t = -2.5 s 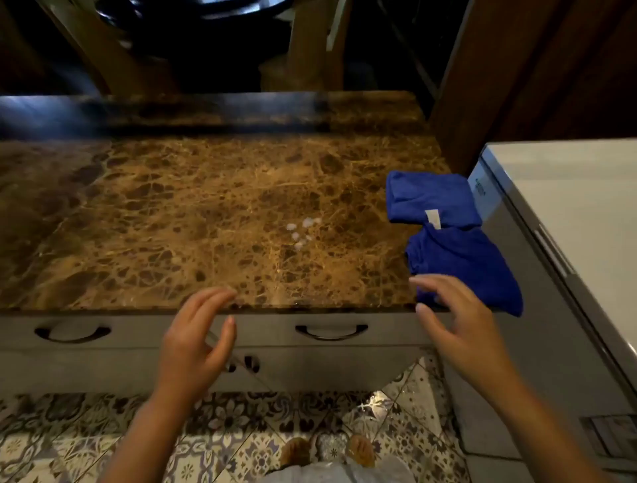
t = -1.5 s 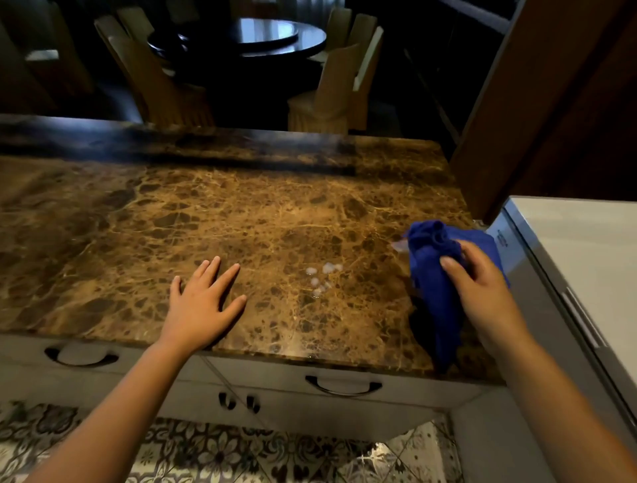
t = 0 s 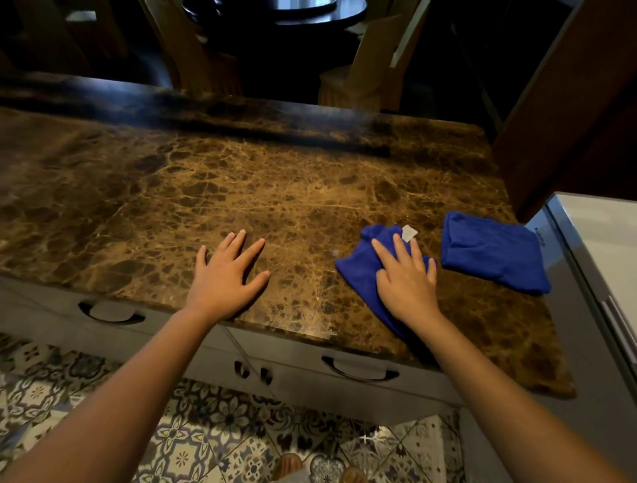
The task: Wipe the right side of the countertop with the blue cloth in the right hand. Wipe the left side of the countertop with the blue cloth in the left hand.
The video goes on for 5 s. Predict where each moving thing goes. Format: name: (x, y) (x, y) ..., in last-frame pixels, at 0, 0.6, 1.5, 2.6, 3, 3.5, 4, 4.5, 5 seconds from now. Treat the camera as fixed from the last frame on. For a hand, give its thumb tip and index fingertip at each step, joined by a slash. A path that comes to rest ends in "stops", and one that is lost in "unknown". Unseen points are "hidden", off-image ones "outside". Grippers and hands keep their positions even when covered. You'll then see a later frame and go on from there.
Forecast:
dark blue cloth with white tag: (383, 274) (316, 285) (370, 314) (505, 325) (505, 337) (528, 345) stops
lighter blue cloth: (494, 252) (494, 252) (494, 252) (494, 252) (494, 252) (494, 252) (488, 252) (491, 252) (414, 224)
left hand: (267, 269)/(262, 236) (262, 268)/(262, 237) (264, 264)/(260, 233) (313, 280)/(307, 248) (314, 281)/(306, 248) (391, 242)/(381, 202) (524, 272)/(524, 247) (499, 260)/(502, 247) (403, 217)/(416, 199)
right hand: (381, 265)/(376, 238) (307, 304)/(291, 276) (368, 327)/(360, 294) (486, 337)/(497, 306) (494, 369)/(485, 316) (489, 336)/(483, 300) (489, 335)/(482, 301) (490, 336)/(483, 302) (466, 323)/(464, 285)

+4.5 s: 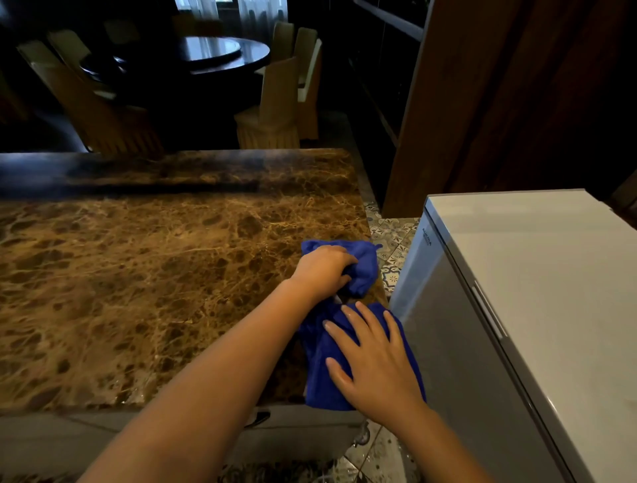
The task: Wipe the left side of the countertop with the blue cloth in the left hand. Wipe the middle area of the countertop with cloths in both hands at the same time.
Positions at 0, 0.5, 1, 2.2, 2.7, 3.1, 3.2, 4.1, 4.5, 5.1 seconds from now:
lighter blue cloth: (343, 267) (248, 257) (120, 278) (145, 277) (164, 356) (138, 403) (116, 404) (220, 348) (203, 392) (210, 259)
left hand: (348, 274)/(352, 259) (231, 253)/(240, 234) (93, 291)/(100, 273) (170, 290)/(180, 257) (178, 384)/(200, 340) (132, 441)/(167, 402) (97, 430)/(137, 390) (234, 378)/(258, 343) (197, 431)/(229, 399) (223, 266)/(234, 247)
right hand: (328, 354)/(327, 319) (300, 348)/(298, 308) (281, 329)/(287, 293) (285, 329)/(292, 298) (283, 331)/(291, 297) (287, 329)/(292, 298) (286, 328)/(292, 298) (297, 321)/(294, 296) (299, 320)/(293, 296) (315, 321)/(320, 289)

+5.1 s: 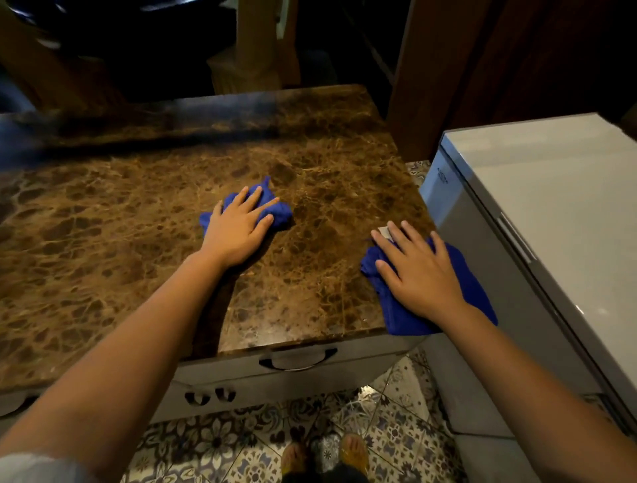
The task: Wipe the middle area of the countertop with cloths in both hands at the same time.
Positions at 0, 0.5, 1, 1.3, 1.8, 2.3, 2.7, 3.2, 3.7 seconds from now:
lighter blue cloth: (249, 212) (325, 267) (340, 304) (336, 311) (291, 336) (275, 247) (387, 188) (402, 199) (390, 201)
left hand: (268, 217)/(274, 197) (349, 289)/(360, 254) (353, 325)/(362, 283) (352, 341)/(366, 303) (284, 361)/(301, 347) (267, 261)/(280, 227) (379, 197)/(390, 177) (404, 212)/(412, 191) (362, 221)/(362, 196)
right hand: (379, 259)/(375, 229) (383, 257)/(379, 227) (394, 256)/(387, 222) (384, 272)/(376, 243) stops

